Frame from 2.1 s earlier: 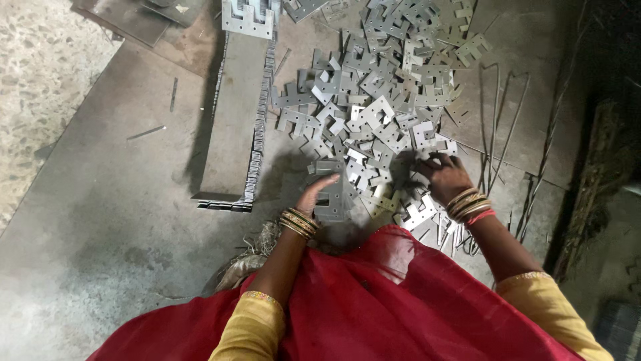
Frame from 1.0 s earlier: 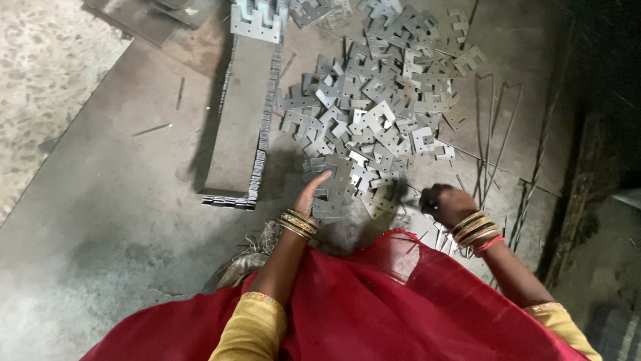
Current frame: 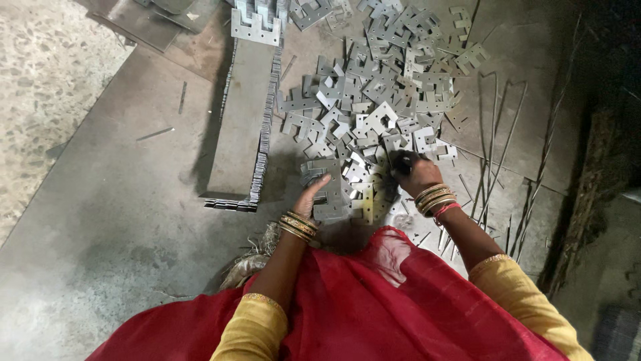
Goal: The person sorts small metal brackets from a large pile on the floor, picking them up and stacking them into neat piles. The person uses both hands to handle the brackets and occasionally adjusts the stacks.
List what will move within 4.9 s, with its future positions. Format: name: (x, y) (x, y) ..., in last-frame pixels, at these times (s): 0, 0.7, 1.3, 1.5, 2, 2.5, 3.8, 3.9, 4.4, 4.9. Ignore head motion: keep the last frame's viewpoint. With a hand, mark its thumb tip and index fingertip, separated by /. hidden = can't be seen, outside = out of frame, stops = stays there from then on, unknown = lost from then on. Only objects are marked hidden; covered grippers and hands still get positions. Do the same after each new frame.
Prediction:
right hand: (394, 174)/(404, 158) (382, 181)/(379, 170) (403, 161)/(408, 151) (381, 175)/(387, 160) (402, 170)/(409, 163) (357, 212)/(377, 180) (373, 169)/(378, 148) (370, 177)/(375, 156) (379, 166)/(371, 158) (353, 178)/(354, 149)

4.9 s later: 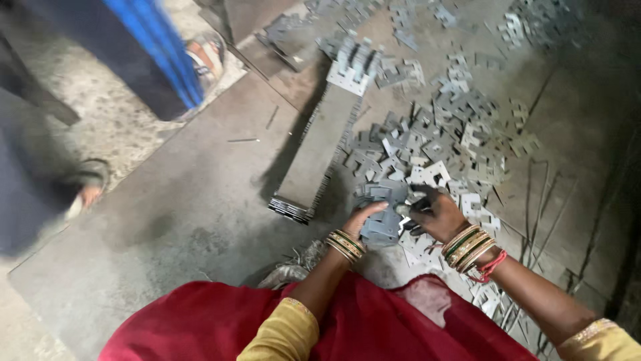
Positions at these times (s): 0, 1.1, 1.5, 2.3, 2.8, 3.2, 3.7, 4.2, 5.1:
stack of E-shaped metal brackets: (382, 212) (323, 162) (307, 164) (307, 159) (309, 155) (311, 158) (320, 152) (343, 143) (311, 149)
left hand: (381, 203)/(389, 203) (311, 185)/(317, 154) (283, 126)/(288, 142) (302, 138)/(305, 138) (271, 118)/(299, 119) (295, 131)/(305, 146) (310, 111)/(302, 109) (332, 65)/(324, 54) (304, 152)/(293, 146)
right hand: (409, 212)/(413, 189) (321, 183)/(344, 136) (320, 185)/(326, 149) (311, 191)/(333, 135) (305, 182)/(336, 141) (312, 185)/(322, 139) (313, 181)/(313, 140) (315, 178)/(317, 149) (321, 185)/(330, 136)

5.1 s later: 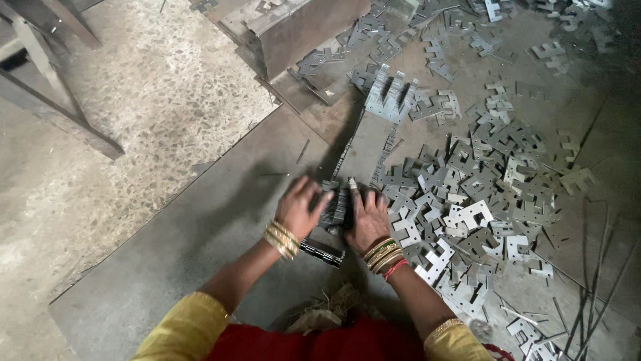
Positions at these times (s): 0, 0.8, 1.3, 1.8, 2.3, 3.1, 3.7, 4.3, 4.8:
stack of E-shaped metal brackets: (337, 204) (377, 119) (384, 100) (398, 104) (408, 128) stops
left hand: (331, 200)/(320, 192) (348, 265)/(334, 258) (347, 101)/(344, 94) (373, 70)/(363, 84) (398, 163)/(397, 163) outside/(443, 355) (441, 260)/(432, 252) (450, 265)/(441, 254) (449, 254)/(443, 248)
right hand: (347, 232)/(357, 183) (368, 147)/(385, 102) (374, 141)/(423, 108) (376, 139)/(420, 105) (510, 209)/(526, 192) (541, 294)/(552, 277) (514, 277)/(514, 260) (504, 282)/(514, 265) (526, 287)/(533, 277)

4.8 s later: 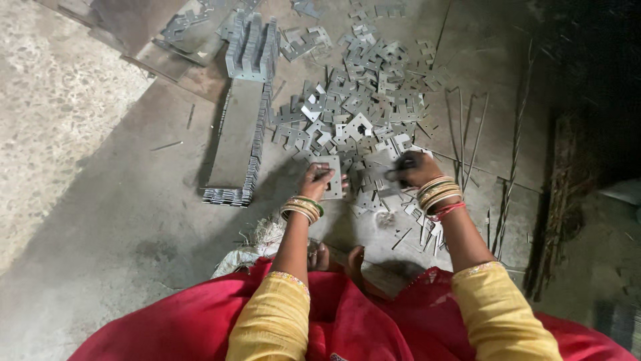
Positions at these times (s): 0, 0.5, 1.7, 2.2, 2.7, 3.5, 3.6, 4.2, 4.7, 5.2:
stack of E-shaped metal brackets: (327, 176) (323, 182) (331, 187) (321, 189) (321, 189) (318, 189) (317, 188) (317, 189) (314, 187) (306, 176)
left hand: (333, 171)/(330, 169) (327, 182)/(322, 163) (317, 169)/(323, 170) (312, 170)/(324, 175) (309, 167)/(330, 174) (297, 165)/(327, 171) (297, 166)/(325, 172) (296, 164)/(325, 175) (294, 160)/(318, 172) (291, 158)/(313, 163)
right hand: (391, 178)/(397, 169) (365, 176)/(385, 161) (364, 177)/(363, 164) (363, 180)/(362, 173) (358, 217)/(360, 193) (348, 180)/(365, 166) (357, 187)/(371, 176) (346, 208)/(363, 200) (345, 184)/(341, 171) (364, 142)/(361, 133)

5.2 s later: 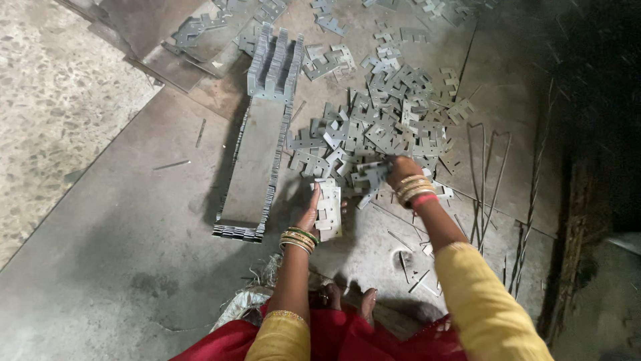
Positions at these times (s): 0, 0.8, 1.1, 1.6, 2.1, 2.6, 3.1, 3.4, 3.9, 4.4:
stack of E-shaped metal brackets: (327, 208) (332, 211) (335, 215) (342, 219) (336, 208) (326, 206) (334, 212) (331, 208) (332, 203) (344, 204)
flat E-shaped metal bracket: (374, 180) (400, 236) (394, 225) (364, 206) hidden hidden hidden hidden hidden hidden
left hand: (313, 188)/(334, 194) (329, 190)/(342, 198) (335, 196)/(347, 204) (328, 192)/(347, 205) (325, 194)/(341, 196) (309, 187)/(328, 188) (315, 185)/(340, 195) (311, 184)/(339, 190) (311, 182)/(338, 184) (341, 192)/(349, 189)
right hand: (388, 175)/(386, 165) (420, 230)/(412, 226) (416, 221)/(410, 214) (393, 201)/(382, 197) (382, 252)/(360, 233) (381, 263)/(371, 249) (363, 218)/(369, 200) (381, 177)/(389, 153) (395, 182)/(389, 164) (403, 191)/(398, 184)

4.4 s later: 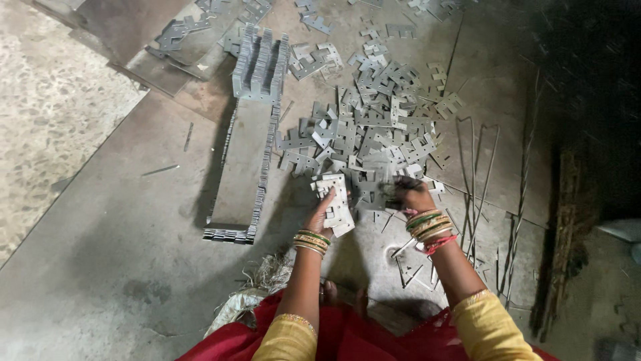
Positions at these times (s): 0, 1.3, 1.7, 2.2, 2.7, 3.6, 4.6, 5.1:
left hand: (332, 191)/(340, 188) (322, 185)/(337, 190) (298, 179)/(328, 178) (308, 189)/(337, 192) (331, 192)/(347, 198) (325, 186)/(343, 195) (327, 190)/(333, 188) (326, 185)/(336, 187)
right hand: (394, 188)/(389, 182) (380, 192)/(381, 185) (374, 193)/(374, 181) (378, 210)/(371, 182) (386, 196)/(411, 179) (380, 195)/(377, 181) (409, 154)/(410, 125) (385, 202)/(391, 194)

